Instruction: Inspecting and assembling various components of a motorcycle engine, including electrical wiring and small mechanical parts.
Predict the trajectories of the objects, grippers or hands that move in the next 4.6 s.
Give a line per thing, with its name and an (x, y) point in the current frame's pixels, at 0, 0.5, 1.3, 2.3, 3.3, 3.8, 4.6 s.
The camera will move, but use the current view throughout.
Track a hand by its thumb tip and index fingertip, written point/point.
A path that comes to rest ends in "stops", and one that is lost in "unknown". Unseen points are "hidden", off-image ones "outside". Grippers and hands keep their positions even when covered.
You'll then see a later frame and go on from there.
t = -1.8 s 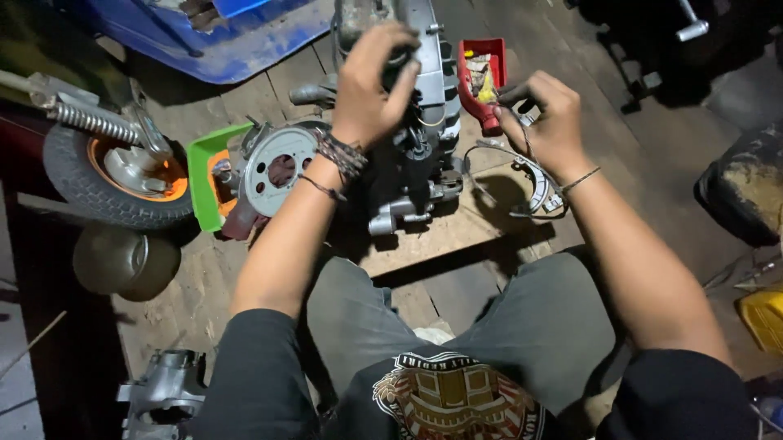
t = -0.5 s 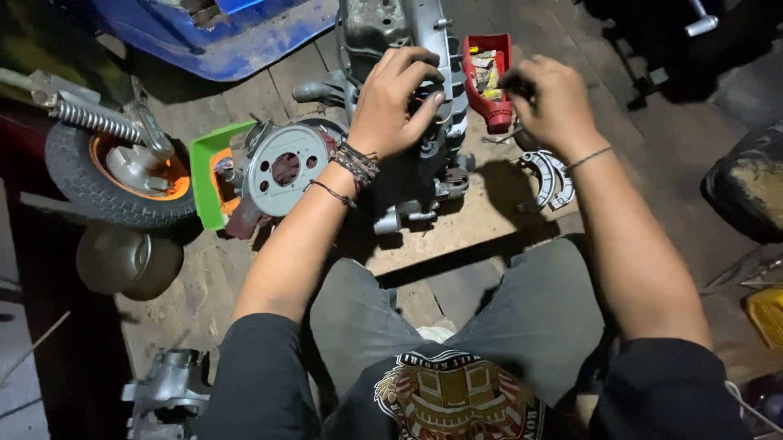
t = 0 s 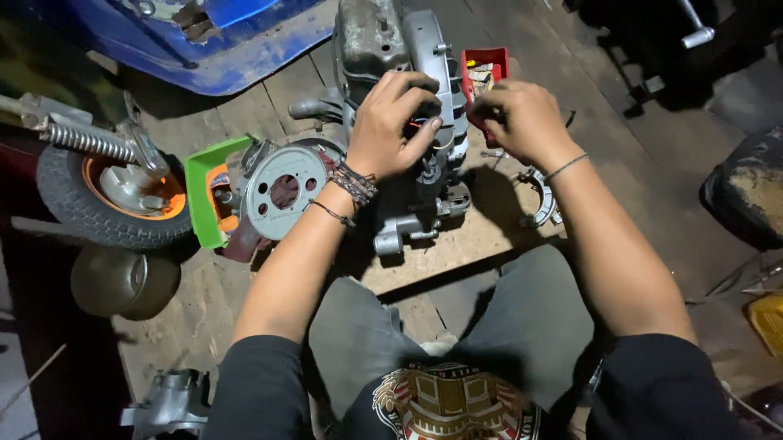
thin dark cable: (504, 154) (579, 132) hidden (592, 157) (499, 169) (496, 153) (513, 159)
left hand: (436, 120)/(434, 104) (435, 119)/(433, 105) (439, 114)/(432, 103) (447, 123)/(434, 97) (446, 135)/(438, 104) stops
right hand: (491, 122)/(478, 108) (506, 109)/(497, 93) (481, 130)/(482, 117) (485, 137)/(486, 124) (499, 136)/(491, 126) (497, 118)/(489, 119) (495, 103)/(495, 96)

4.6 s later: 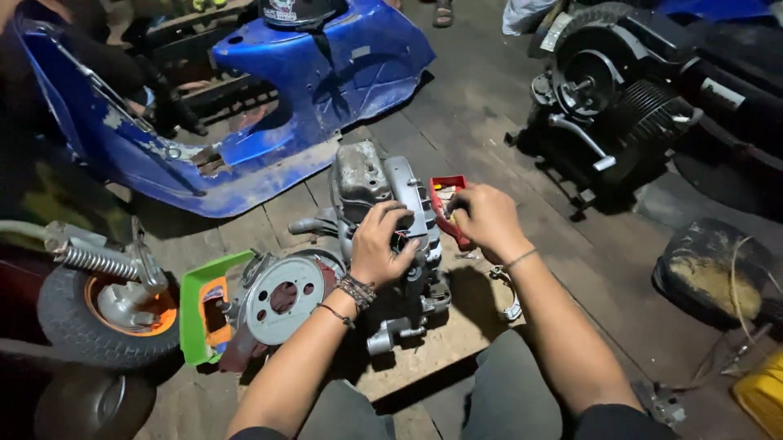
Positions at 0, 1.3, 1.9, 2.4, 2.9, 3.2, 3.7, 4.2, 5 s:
thin dark cable: (480, 259) (536, 218) (463, 257) (505, 187) (456, 245) (463, 250) (465, 259) (463, 267) (541, 217)
left hand: (422, 242)/(412, 214) (405, 213)/(411, 197) (412, 213)/(414, 196) (419, 218)/(415, 190) (412, 211)/(413, 187) (413, 211)/(409, 186) (414, 209)/(410, 188) (412, 209)/(410, 185) (414, 213)/(405, 194)
right hand: (458, 215)/(458, 210) (461, 208)/(457, 196) (449, 217)/(444, 212) (448, 200)/(444, 191) (449, 194)/(447, 191) (434, 211)/(440, 204) (438, 228)/(446, 222) (441, 239)/(449, 224) (463, 214)/(470, 206)

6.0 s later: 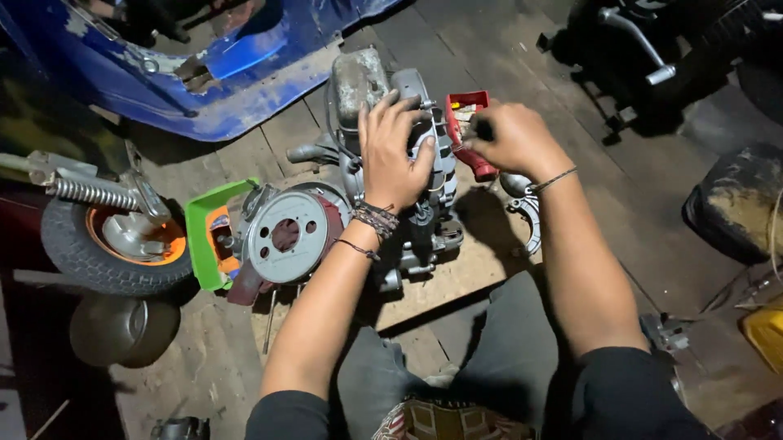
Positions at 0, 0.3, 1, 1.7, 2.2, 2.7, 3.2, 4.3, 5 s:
thin dark cable: (471, 181) (563, 131) (557, 133) (559, 152) (573, 151) (570, 152) (583, 136) (533, 121) (563, 141)
left hand: (434, 139)/(429, 119) (433, 140)/(428, 119) (443, 153)/(437, 124) (441, 147)/(437, 123) stops
right hand: (472, 146)/(479, 132) (470, 137)/(478, 126) (473, 149)/(485, 140) (476, 145)/(486, 138) (481, 141)/(490, 132) (480, 139)/(492, 129) (488, 135)/(494, 122) (463, 139)/(464, 132) (483, 125)/(487, 118)

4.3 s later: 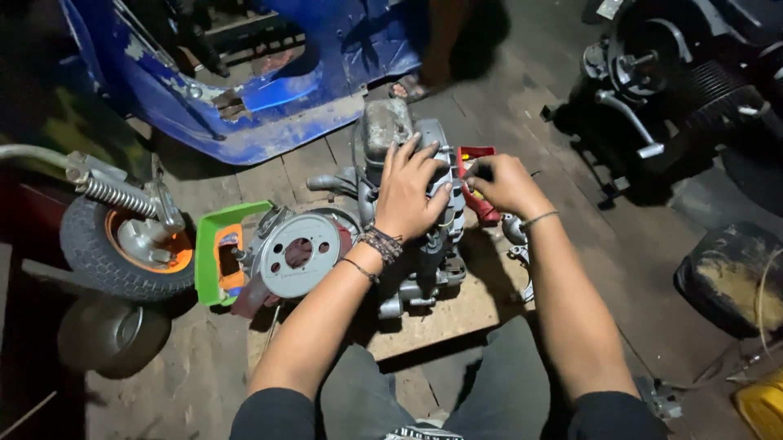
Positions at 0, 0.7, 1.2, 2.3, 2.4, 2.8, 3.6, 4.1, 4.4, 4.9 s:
thin dark cable: (537, 175) (563, 195) (553, 193) hidden hidden (510, 219) (494, 226) (551, 194) (547, 178) (538, 178)
left hand: (451, 185)/(444, 167) (454, 183)/(448, 165) (455, 183)/(449, 166) (454, 180)/(448, 165) (455, 179)/(448, 163) (456, 177)/(450, 163) (453, 184)/(447, 168) (458, 181)/(445, 161) (448, 167)/(445, 160) (439, 168)/(448, 150)
right hand: (472, 184)/(473, 178) (491, 174)/(494, 168) (482, 179)/(485, 173) unknown

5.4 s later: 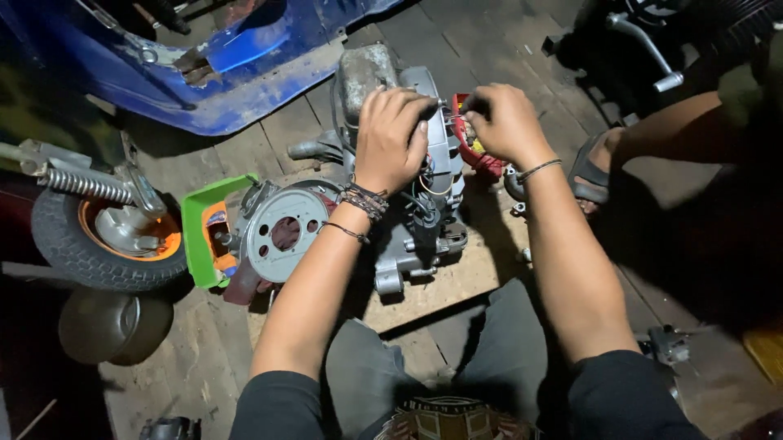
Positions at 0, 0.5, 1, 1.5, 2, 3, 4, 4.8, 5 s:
thin dark cable: (543, 125) (548, 130) (554, 167) (489, 214) (504, 210) (567, 154) (569, 141) (566, 130) (547, 116)
right hand: (477, 120)/(474, 109) (481, 125)/(475, 114) (472, 140)/(470, 130) (457, 179)/(467, 164) (495, 176)/(490, 174) (483, 151)/(486, 139) (493, 127)/(491, 119) (492, 135)/(479, 108) (488, 127)/(478, 107)

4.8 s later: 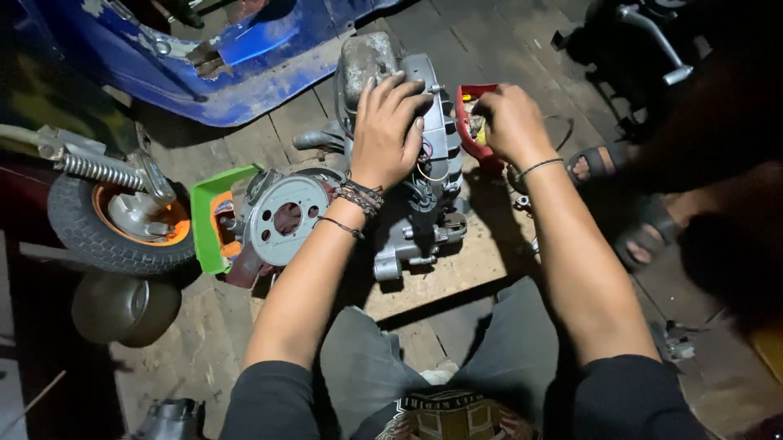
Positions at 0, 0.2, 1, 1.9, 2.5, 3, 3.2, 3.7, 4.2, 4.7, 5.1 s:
thin dark cable: (568, 125) (548, 110) hidden (560, 124) (561, 138) (577, 136) (553, 130) (550, 120) (546, 111) (542, 112) (591, 135)
right hand: (494, 129)/(481, 102) (488, 121)/(478, 100) (470, 128)/(465, 112) (478, 109)/(468, 105) (482, 116)/(474, 111) (486, 114)/(476, 102) (484, 103)/(477, 96) (482, 100)/(476, 83) (479, 93)/(473, 80) (477, 117)/(462, 109) (511, 105)/(500, 86)

